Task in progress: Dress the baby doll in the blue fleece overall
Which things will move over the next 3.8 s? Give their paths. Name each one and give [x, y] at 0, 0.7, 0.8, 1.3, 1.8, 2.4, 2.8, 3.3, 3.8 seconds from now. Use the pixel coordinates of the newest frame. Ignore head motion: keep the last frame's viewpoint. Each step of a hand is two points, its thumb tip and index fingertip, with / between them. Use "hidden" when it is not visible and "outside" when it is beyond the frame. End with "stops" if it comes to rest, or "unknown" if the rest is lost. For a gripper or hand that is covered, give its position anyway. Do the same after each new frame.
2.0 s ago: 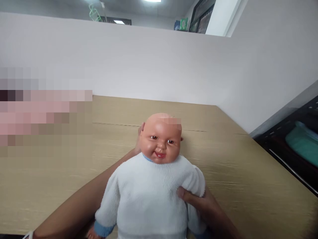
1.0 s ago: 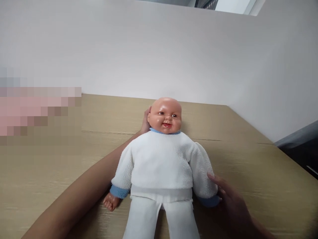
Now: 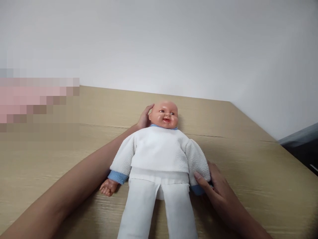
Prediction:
baby doll in white outfit: [160, 169] [160, 166] [159, 166] [160, 166] [160, 166] [160, 165] [160, 164] [159, 162] [158, 165]
right hand: [195, 170]/[195, 170] [196, 170]/[194, 167] [196, 171]/[193, 165] [195, 171]/[192, 166] [195, 170]/[193, 166] [195, 170]/[193, 168] [196, 170]/[194, 167] [203, 165]/[204, 148] [187, 187]/[187, 158]

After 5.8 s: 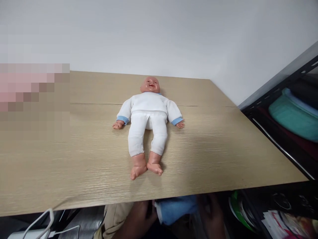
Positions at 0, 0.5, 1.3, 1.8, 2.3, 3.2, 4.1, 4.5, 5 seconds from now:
blue fleece overall: [176, 208] [163, 214] outside hidden hidden [158, 171] [148, 137] [150, 139] [142, 175]
left hand: [154, 210]/[158, 197] [128, 229]/[138, 215] outside/[166, 217] [165, 235]/[157, 204] [147, 200]/[134, 148] [130, 174]/[136, 164] [130, 141]/[132, 143] [147, 144]/[144, 140] [130, 174]/[127, 162]
right hand: [198, 194]/[197, 189] [184, 198]/[184, 191] outside [170, 217]/[165, 159] [186, 237]/[172, 225] [151, 132]/[141, 125] [153, 151]/[136, 135] [153, 134]/[148, 134] [149, 167]/[144, 158]

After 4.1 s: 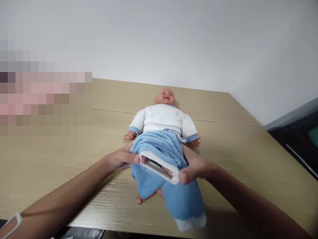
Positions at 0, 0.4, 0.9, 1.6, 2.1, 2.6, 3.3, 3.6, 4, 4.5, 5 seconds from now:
blue fleece overall: [166, 169] [168, 170] [153, 203] [156, 195] [157, 177] [160, 185] [168, 191] [164, 192] stops
left hand: [142, 164]/[143, 162] [161, 170]/[156, 161] [136, 196]/[134, 179] [136, 182]/[140, 177] [138, 173]/[144, 164] [136, 157]/[137, 158] [170, 173]/[165, 161] [169, 163]/[169, 158] [168, 179]/[164, 164] [166, 183]/[165, 163] [167, 182]/[167, 161]
right hand: [171, 189]/[149, 155] [168, 159]/[162, 156] [158, 193]/[153, 179] [157, 187]/[151, 172] [160, 175]/[157, 167] [181, 180]/[179, 179] [173, 173]/[175, 170] [173, 192]/[172, 189] [177, 184]/[178, 188] [178, 184]/[174, 188] [176, 181]/[180, 190]

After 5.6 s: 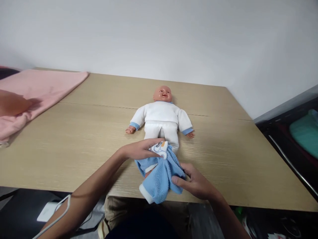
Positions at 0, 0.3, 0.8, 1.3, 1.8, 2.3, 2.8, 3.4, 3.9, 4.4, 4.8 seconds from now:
blue fleece overall: [160, 171] [164, 173] [163, 164] [165, 157] [166, 160] [171, 169] [167, 172] [167, 175] [166, 172] [166, 171] [166, 170]
left hand: [164, 157]/[167, 150] [164, 167]/[167, 158] [160, 159]/[168, 153] [153, 170]/[166, 164] [164, 164]/[169, 153] [166, 163]/[166, 156] [159, 162]/[162, 160] [159, 167]/[167, 153] [160, 163]/[168, 151] [158, 160]/[167, 145] [156, 159]/[166, 151]
right hand: [170, 177]/[169, 176] [177, 170]/[170, 164] [170, 183]/[174, 180] [177, 154]/[169, 152] [176, 155]/[174, 146] [171, 168]/[173, 158] [179, 170]/[181, 166] [182, 178]/[181, 171] [180, 171]/[180, 164] [177, 169]/[178, 163] [176, 170]/[177, 162]

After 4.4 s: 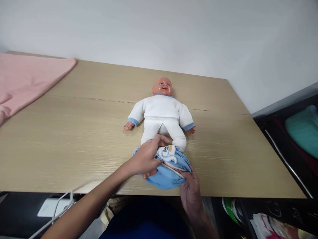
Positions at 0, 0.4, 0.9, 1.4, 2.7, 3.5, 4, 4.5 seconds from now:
blue fleece overall: [168, 168] [168, 167] [168, 164] [166, 163] [168, 158] [159, 156] [161, 143] [162, 143]
left hand: [160, 158]/[168, 143] [158, 157]/[168, 149] [156, 156]/[163, 152] [158, 155]/[163, 152] [163, 174]/[167, 152] [148, 155]/[144, 145] [146, 131]/[144, 130] [150, 130]/[149, 128]
right hand: [179, 166]/[179, 160] [178, 167]/[178, 158] [175, 166]/[179, 157] [170, 167]/[174, 159] [182, 161]/[179, 149] [172, 144]/[173, 140] [174, 132]/[174, 131] [173, 132]/[172, 127]

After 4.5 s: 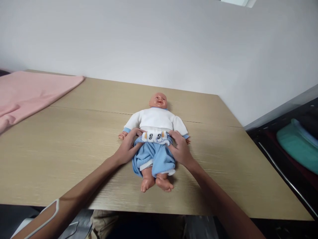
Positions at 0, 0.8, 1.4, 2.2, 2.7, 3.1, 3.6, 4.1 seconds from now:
blue fleece overall: [155, 153] [153, 151] [152, 147] [155, 139] [155, 142] [154, 142] [154, 137] [155, 142]
left hand: [143, 139]/[142, 138] [141, 142]/[142, 138] [141, 129]/[145, 131] [144, 120]/[144, 125] [141, 129]/[141, 129] [140, 126]/[140, 128] [145, 115]/[144, 120] [139, 127]/[137, 131]
right hand: [166, 142]/[165, 137] [168, 145]/[164, 143] [166, 136]/[161, 132] [168, 126]/[169, 129] [172, 131]/[172, 134] [170, 129]/[170, 132] [167, 117]/[166, 123] [172, 130]/[173, 135]

